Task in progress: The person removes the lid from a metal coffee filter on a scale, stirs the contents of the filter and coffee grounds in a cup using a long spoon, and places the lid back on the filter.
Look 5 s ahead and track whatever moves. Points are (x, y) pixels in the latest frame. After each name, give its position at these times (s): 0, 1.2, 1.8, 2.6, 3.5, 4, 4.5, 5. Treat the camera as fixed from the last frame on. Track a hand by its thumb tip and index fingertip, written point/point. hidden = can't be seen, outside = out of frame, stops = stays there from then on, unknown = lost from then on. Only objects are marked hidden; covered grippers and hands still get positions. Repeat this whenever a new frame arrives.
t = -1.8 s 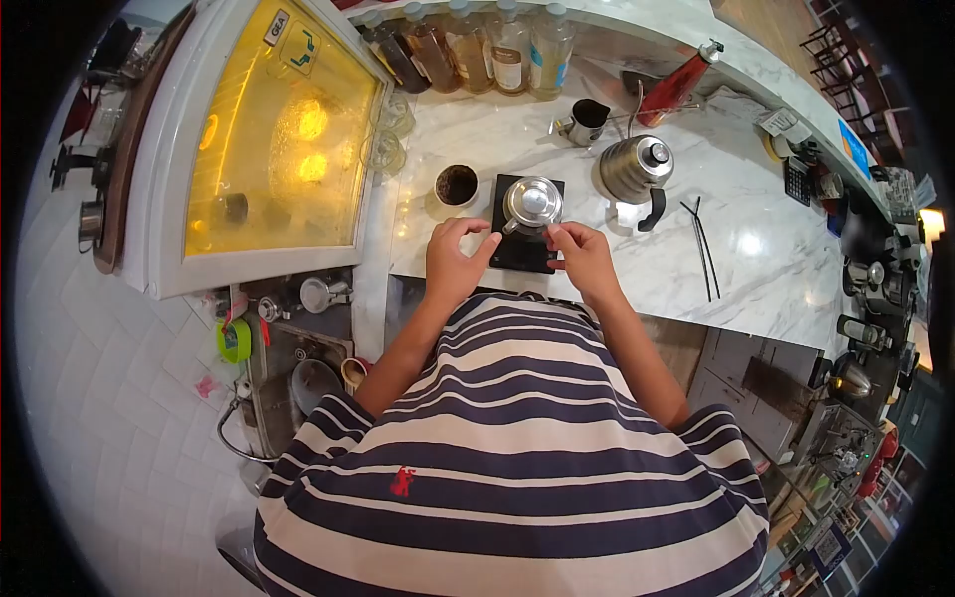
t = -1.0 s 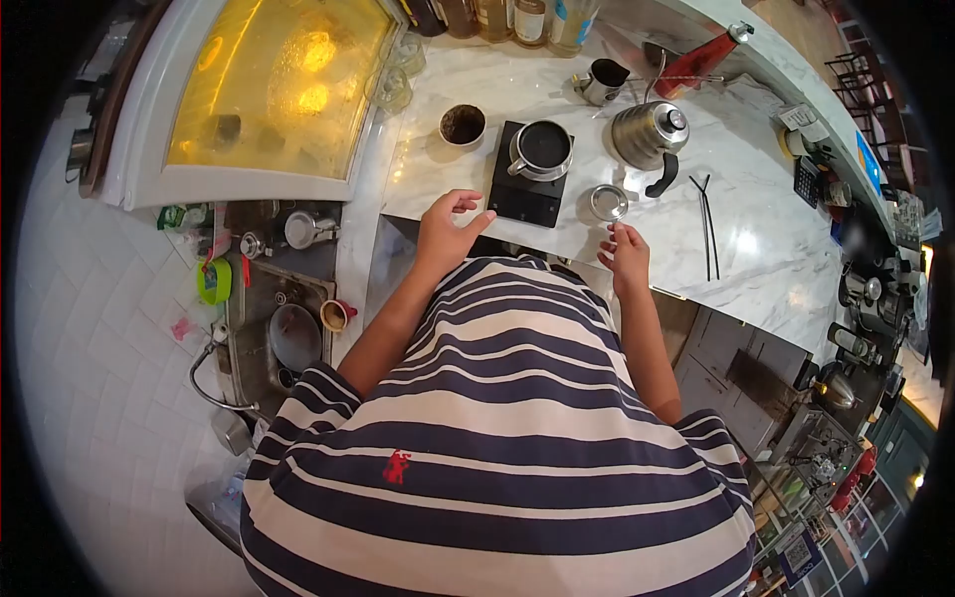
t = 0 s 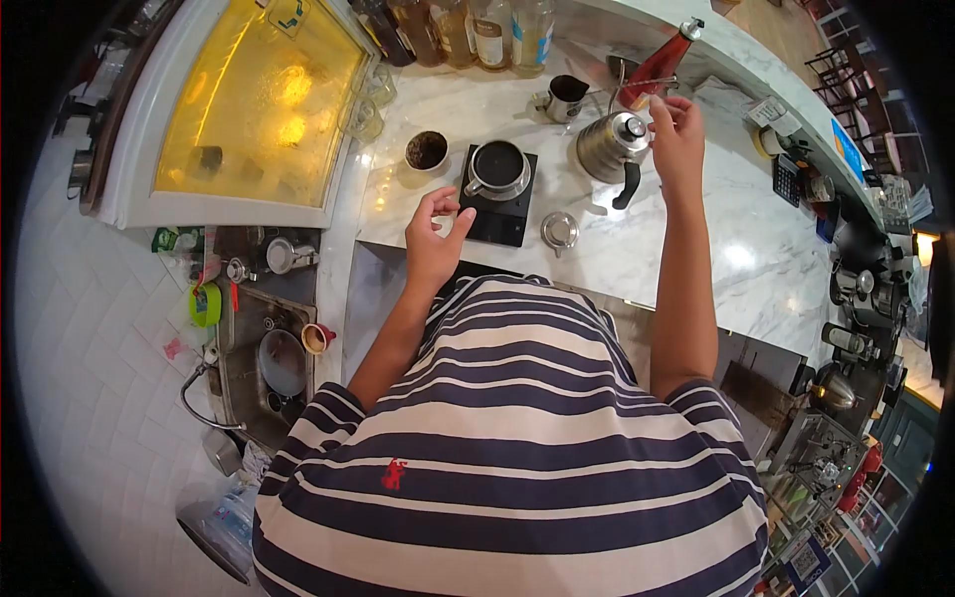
long twisted metal bar spoon: (627, 85) (621, 154) (582, 189) (586, 183) (586, 190) (567, 194) (570, 187) (570, 195)
left hand: (471, 213)/(453, 192) (472, 191)/(467, 185) (470, 193)/(466, 189) (464, 183)/(461, 177) (473, 193)/(465, 181) (472, 191)/(468, 184) (471, 192)/(467, 188) (456, 205)/(442, 186)
right hand: (653, 97)/(659, 102) (685, 185)/(659, 169) (594, 200)/(580, 189) (598, 194)/(583, 183) (593, 199)/(582, 189) (575, 201)/(565, 190) (581, 198)/(571, 187) (587, 205)/(574, 194)

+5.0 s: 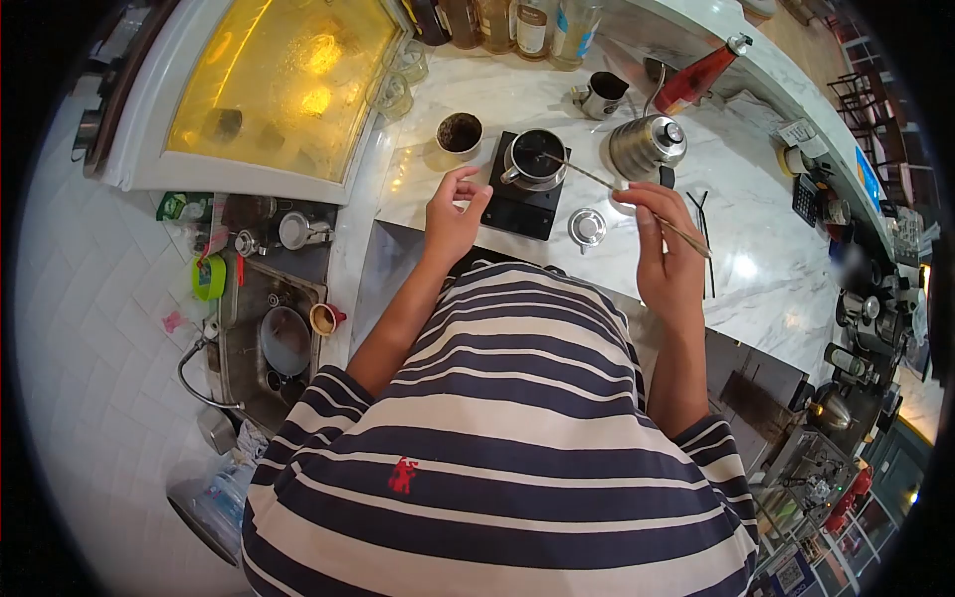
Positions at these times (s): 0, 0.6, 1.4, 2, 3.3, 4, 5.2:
long twisted metal bar spoon: (622, 196) (643, 210) (659, 203) (614, 189) (599, 193) (598, 186) (614, 196)
white paper cup of coffee grounds: (458, 134) (457, 137) (455, 126) (489, 146) stops
left hand: (489, 191)/(476, 171) (473, 166)/(437, 126) (480, 151)/(448, 107) (506, 184)/(482, 114) (512, 184)/(477, 106) stops
right hand: (639, 208)/(627, 195) (713, 252)/(690, 236) (744, 255)/(726, 240) (734, 255)/(694, 232) (653, 199)/(646, 215) (645, 190)/(641, 203) (669, 216)/(660, 215)

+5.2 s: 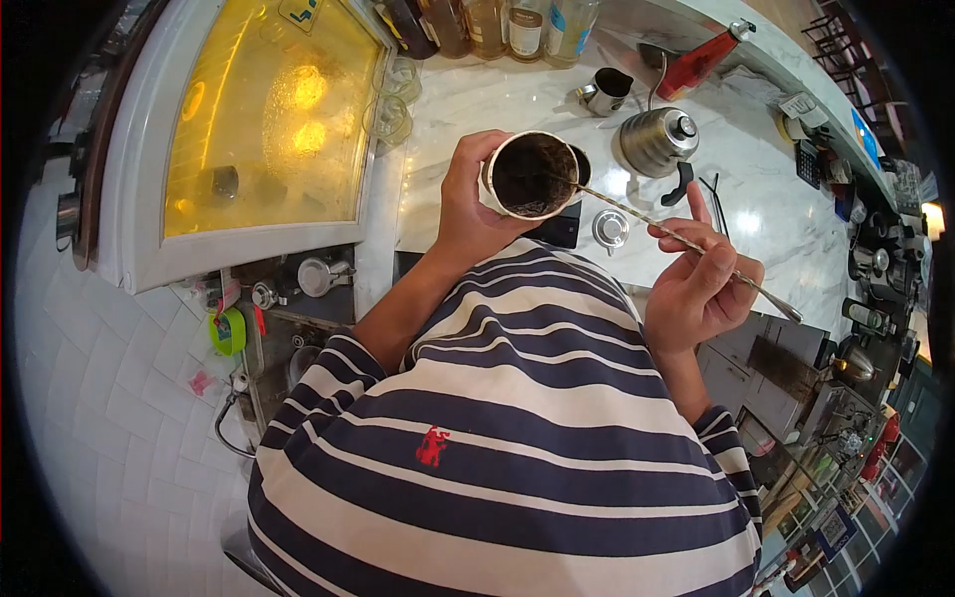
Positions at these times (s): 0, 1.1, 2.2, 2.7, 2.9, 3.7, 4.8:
long twisted metal bar spoon: (671, 234) (698, 215) (652, 213) (639, 209) (638, 218) stops
white paper cup of coffee grounds: (531, 176) (508, 162) (485, 153) stops
left hand: (549, 207)/(507, 135) (531, 195)/(489, 138) (505, 178)/(465, 133) (499, 208)/(458, 158) (514, 208)/(499, 178) (538, 208)/(529, 197) (540, 207)/(533, 196)
right hand: (726, 254)/(714, 249) (795, 260)/(775, 250) (688, 224)/(679, 224) (664, 222)/(658, 216) (667, 230)/(659, 225) (653, 230)/(644, 234) (649, 223)/(643, 229)

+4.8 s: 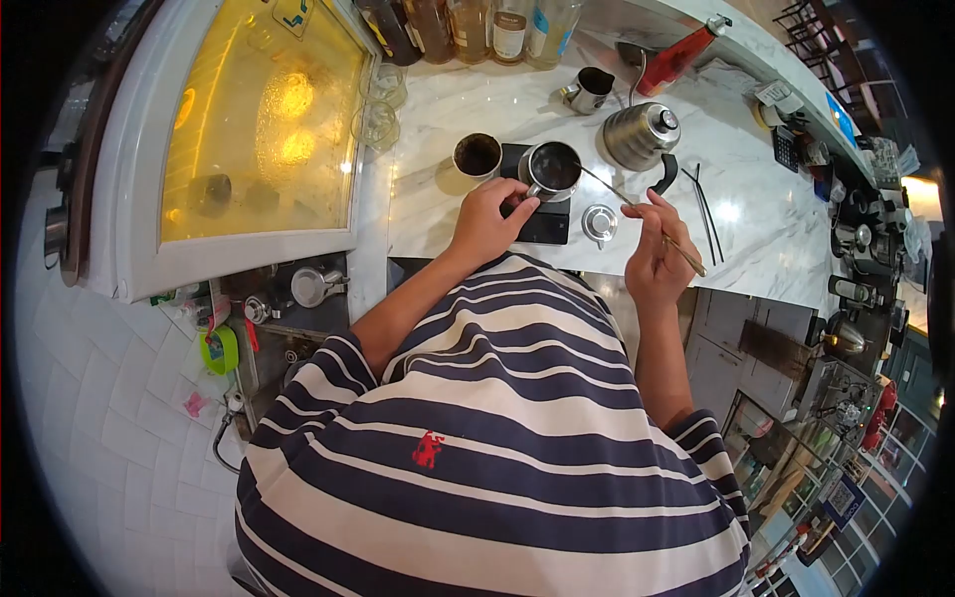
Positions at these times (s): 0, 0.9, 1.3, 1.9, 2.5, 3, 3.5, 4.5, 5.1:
right hand: (644, 210)/(639, 216) (640, 213)/(633, 217) (642, 212)/(633, 218) (649, 206)/(639, 209) (635, 215)/(626, 215) (640, 209)/(629, 210) (648, 212)/(636, 211) (646, 207)/(638, 211) (661, 202)/(655, 205)

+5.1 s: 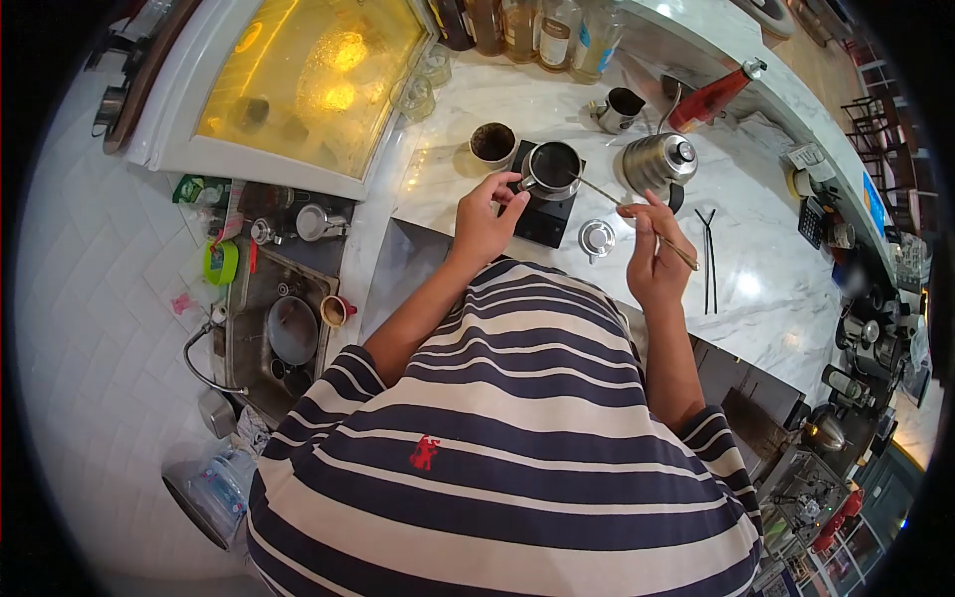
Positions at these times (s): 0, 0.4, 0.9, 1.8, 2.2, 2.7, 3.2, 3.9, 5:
long twisted metal bar spoon: (625, 207) (634, 204) (634, 193) (640, 190) (640, 187) (638, 191) (628, 189) (629, 194) (638, 193)
right hand: (637, 211)/(632, 213) (653, 210)/(639, 205) (647, 195)/(638, 194) (658, 195)/(644, 194) (659, 192)/(648, 191) (659, 193)/(648, 193) (643, 191)/(634, 190) (641, 193)/(636, 198) (649, 192)/(646, 199)

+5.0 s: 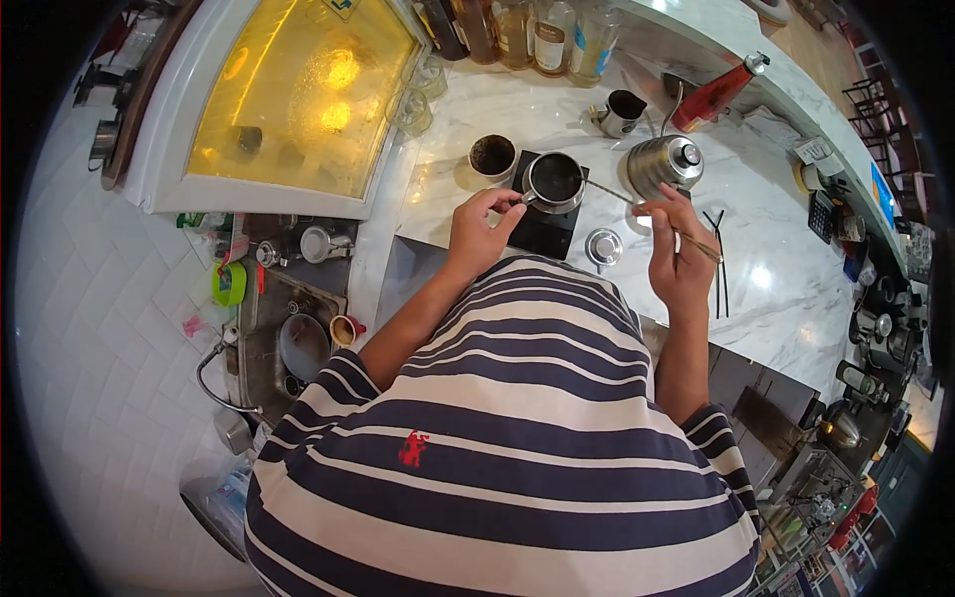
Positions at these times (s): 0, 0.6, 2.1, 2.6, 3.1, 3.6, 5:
long twisted metal bar spoon: (642, 209) (630, 204) (646, 206) (649, 211) (639, 207) (645, 202) (663, 221)
left hand: (521, 209)/(517, 196) (524, 211)/(519, 197) (521, 210)/(519, 197) (520, 210)/(517, 197) (524, 210)/(520, 196) (526, 210)/(521, 197) (506, 177)/(475, 149)
right hand: (653, 207)/(650, 214) (640, 203)/(635, 207) (664, 206)/(657, 213) (666, 212)/(661, 217) (651, 207)/(650, 211) (658, 201)/(654, 200) (715, 232)/(696, 225)

